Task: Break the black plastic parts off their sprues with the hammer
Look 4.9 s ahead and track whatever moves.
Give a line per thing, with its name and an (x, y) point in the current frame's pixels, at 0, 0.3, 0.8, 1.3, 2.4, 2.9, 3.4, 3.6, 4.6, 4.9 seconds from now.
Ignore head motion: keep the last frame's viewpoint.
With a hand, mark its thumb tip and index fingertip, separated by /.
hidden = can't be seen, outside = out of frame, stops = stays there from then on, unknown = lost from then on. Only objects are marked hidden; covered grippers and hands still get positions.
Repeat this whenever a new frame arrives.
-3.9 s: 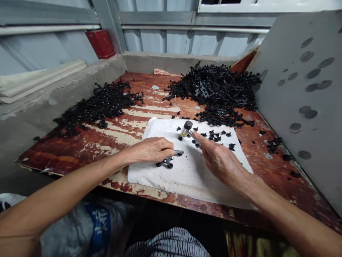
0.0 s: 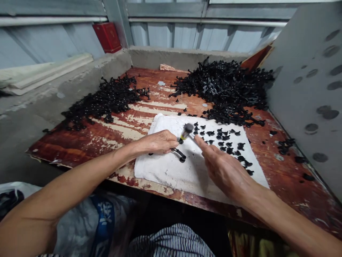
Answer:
small hammer with yellow and black head: (194, 141) (204, 144) (210, 160) (216, 157) (239, 160) (230, 161) (240, 161) (239, 161) (240, 159) (238, 157)
black plastic cross-linked part: hidden hidden hidden hidden (168, 150) (191, 177) (207, 167) (201, 167) (177, 129) (177, 129)
left hand: (177, 146)/(168, 151) (174, 140)/(163, 146) (202, 114)/(209, 112) (210, 107)/(213, 109) (179, 139)/(169, 142) (209, 165)/(199, 164) (211, 150)/(199, 156) (222, 158)/(214, 163) (184, 126)/(183, 124) (183, 126)/(182, 124)
right hand: (211, 156)/(197, 135) (212, 156)/(199, 137) (214, 162)/(200, 154) (227, 163)/(206, 154) (235, 161)/(230, 160) (224, 159)/(217, 157) (232, 158)/(226, 158) (230, 161)/(225, 159) stops

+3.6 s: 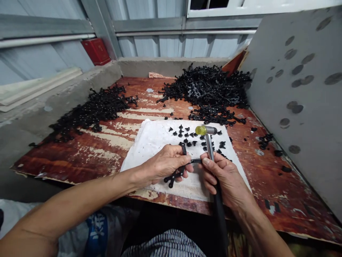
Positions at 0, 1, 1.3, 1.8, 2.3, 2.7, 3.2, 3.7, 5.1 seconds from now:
small hammer with yellow and black head: (212, 158) (212, 157) (212, 155) (211, 155) (211, 155) (211, 155) (211, 155) (211, 155) (185, 125)
black plastic cross-linked part: (180, 167) (160, 133) (160, 133) (159, 133) (159, 133) (160, 133) (160, 133) (160, 133) (159, 136)
left hand: (197, 157)/(191, 162) (167, 129)/(165, 128) (167, 130)/(165, 128) (167, 130)/(165, 128) (167, 130)/(164, 128) (167, 130)/(165, 128) (167, 130)/(164, 128) (167, 130)/(165, 129) (166, 133)/(165, 132)
right hand: (202, 159)/(202, 158) (205, 158)/(204, 158) (206, 159)/(204, 159) (204, 159)/(203, 159) (204, 158)/(203, 159) (204, 159)/(202, 159) (204, 159)/(203, 159) (204, 159)/(203, 159) (196, 137)/(186, 121)

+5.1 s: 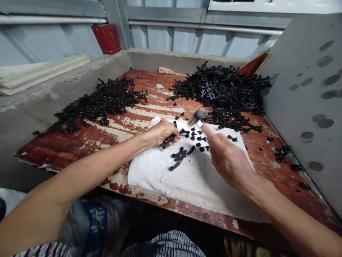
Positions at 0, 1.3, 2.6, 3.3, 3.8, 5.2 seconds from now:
small hammer with yellow and black head: (204, 128) (201, 130) (213, 138) (204, 121) (206, 121) (210, 145)
black plastic cross-linked part: (171, 137) (174, 136) (178, 134) (178, 131) (177, 133) (189, 137)
left hand: (178, 134)/(179, 134) (178, 133)/(175, 137) (182, 133)/(177, 136) (181, 132)/(176, 134) (181, 133)/(176, 134) (193, 131)/(195, 132)
right hand: (215, 143)/(204, 124) (213, 141)/(201, 125) (220, 147)/(211, 132) (210, 134)/(199, 115) (209, 134)/(198, 116) (201, 143)/(203, 153)

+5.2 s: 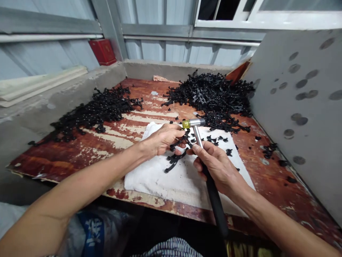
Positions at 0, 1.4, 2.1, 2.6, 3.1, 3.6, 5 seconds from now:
small hammer with yellow and black head: (200, 146) (217, 158) (216, 158) (215, 157) (211, 147) hidden (207, 135)
black plastic cross-linked part: (182, 139) (178, 142) (177, 142) (177, 142) (177, 142) (177, 141) (190, 142)
left hand: (186, 133)/(187, 134) (181, 144)/(178, 144) (181, 142)/(179, 144) (181, 143)/(178, 144) (179, 142)/(178, 145) (179, 142)/(178, 144) (186, 136)/(182, 134)
right hand: (191, 144)/(195, 153) (210, 158)/(211, 164) (212, 158)/(213, 159) (211, 158)/(212, 158) (213, 154)/(206, 138) unknown

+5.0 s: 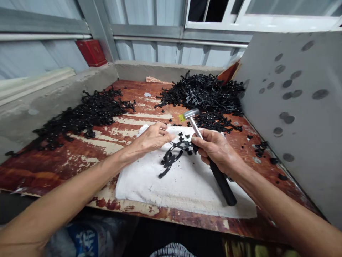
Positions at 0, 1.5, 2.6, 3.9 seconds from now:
small hammer with yellow and black head: (200, 137) (211, 165) (199, 127) (236, 147)
black plastic cross-linked part: (183, 145) (177, 132) (177, 133) hidden
left hand: (179, 140)/(175, 137) (176, 130)/(173, 127) (177, 131)/(172, 126) (110, 91)/(107, 89)
right hand: (189, 139)/(195, 141) (204, 167)/(204, 168) (206, 140)/(194, 122) (234, 149)/(231, 145)

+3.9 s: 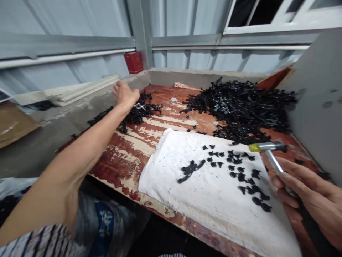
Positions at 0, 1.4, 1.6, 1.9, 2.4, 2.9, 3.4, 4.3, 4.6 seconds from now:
small hammer with yellow and black head: (279, 170) (275, 213) (274, 215) (274, 224) (275, 224) (272, 224) (270, 220) (267, 218) (268, 216)
black plastic cross-linked part: (190, 170) hidden (228, 200) (225, 208) (228, 206) (228, 203) (210, 163) (200, 152) (201, 152)
right hand: (276, 172)/(270, 166) (256, 211)/(266, 213) (265, 219)/(263, 212) (261, 224)/(260, 222) (262, 220)/(258, 216) (254, 214)/(251, 215) (253, 211)/(246, 211) (250, 211)/(246, 211) (248, 209)/(244, 210)

